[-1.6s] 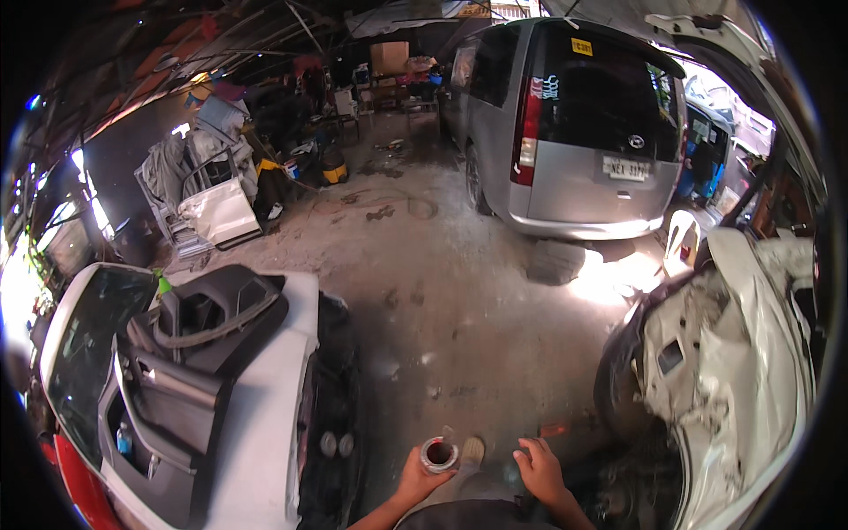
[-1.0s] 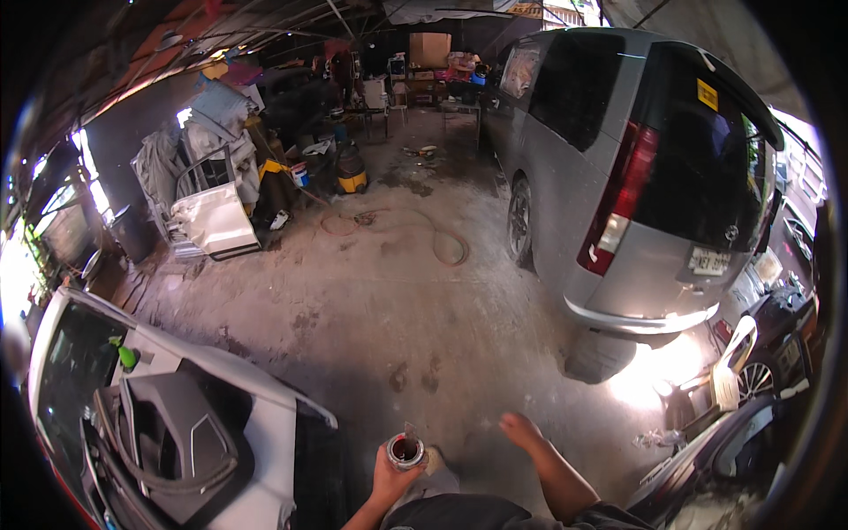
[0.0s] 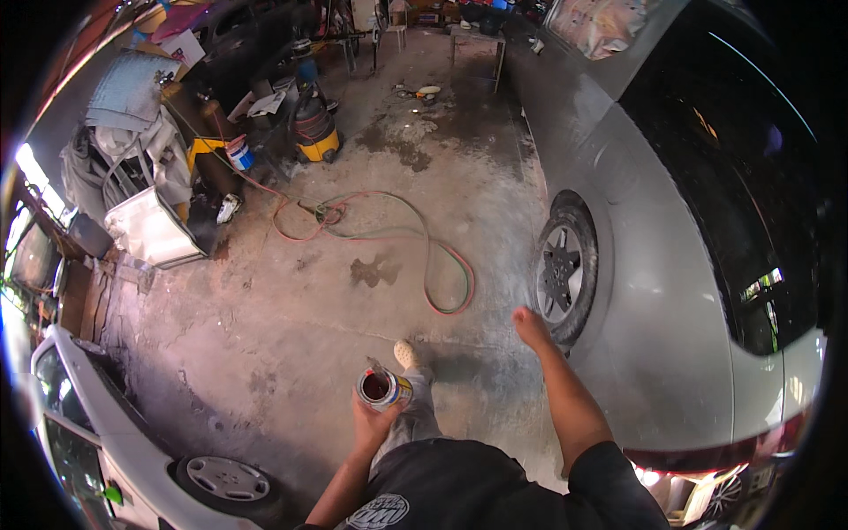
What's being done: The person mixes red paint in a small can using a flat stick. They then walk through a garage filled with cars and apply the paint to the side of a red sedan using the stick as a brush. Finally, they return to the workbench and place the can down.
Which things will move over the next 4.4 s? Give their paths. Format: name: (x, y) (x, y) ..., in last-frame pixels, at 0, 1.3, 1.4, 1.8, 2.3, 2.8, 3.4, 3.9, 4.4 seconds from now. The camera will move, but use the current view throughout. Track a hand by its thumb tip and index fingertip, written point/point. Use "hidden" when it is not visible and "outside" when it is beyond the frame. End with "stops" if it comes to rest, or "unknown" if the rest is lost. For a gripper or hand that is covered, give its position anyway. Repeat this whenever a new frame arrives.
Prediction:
small open paint can with flat stick: (380, 388) (390, 72) (390, 64) (389, 39) (394, 25) (399, 15) (421, 8) (437, 5) (461, 2)
left hand: (403, 402)/(377, 380) (400, 79)/(389, 77) (398, 70)/(388, 67) (396, 44)/(388, 43) (399, 29)/(393, 28) (403, 17)/(399, 17) (424, 10)/(422, 10) (438, 7)/(437, 7) (461, 4)/(462, 4)
right hand: (513, 314)/(514, 313) (445, 86)/(447, 89) (448, 102)/(451, 105) (457, 126)/(461, 130) (434, 53)/(435, 55) (449, 66)/(450, 68) (447, 42)/(448, 44) (448, 16)/(449, 18) (463, 39)/(462, 40)

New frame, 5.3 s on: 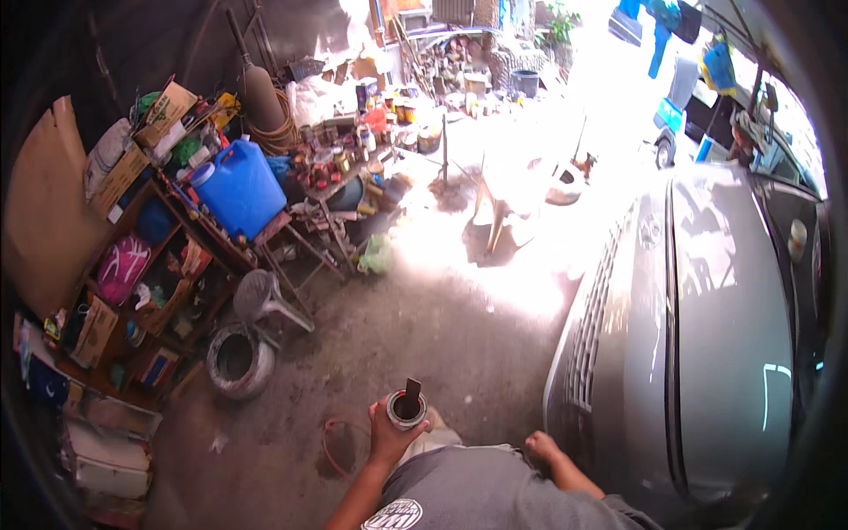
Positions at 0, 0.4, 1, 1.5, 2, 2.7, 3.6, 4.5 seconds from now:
small open paint can with flat stick: (407, 409) (430, 234) (402, 147) (404, 114) (394, 122) stops
left hand: (427, 427)/(397, 396) (447, 262)/(431, 243) (417, 167)/(397, 158) (414, 129)/(401, 121) (403, 129)/(389, 133) (406, 133)/(392, 134) (351, 146)/(347, 145) (360, 138)/(360, 138)
right hand: (524, 440)/(528, 441) (522, 406)/(527, 411) (459, 164)/(462, 164) (444, 133)/(445, 137) (430, 110)/(427, 110) (414, 105)/(411, 105) (357, 143)/(358, 145) (369, 128)/(368, 132)

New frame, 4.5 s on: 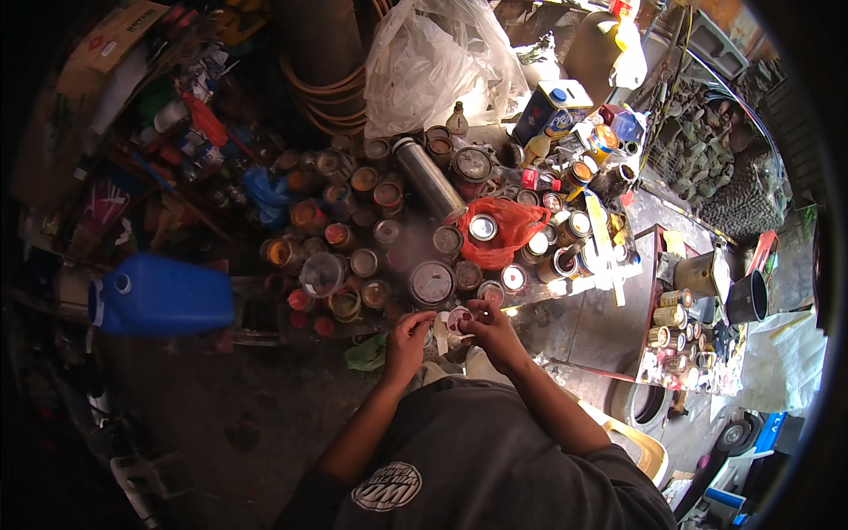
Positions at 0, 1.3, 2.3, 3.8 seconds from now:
small plastic cup of red paint: (458, 321) (418, 320) (425, 325) hidden
strip of masking tape: (440, 333) (444, 307) (434, 322) hidden
left hand: (427, 322)/(431, 315) (416, 321)/(408, 307) (425, 328)/(426, 317) (391, 214)/(364, 201)
right hand: (463, 324)/(467, 304) (473, 304)/(477, 297) (452, 332)/(450, 330) (542, 365)/(541, 361)

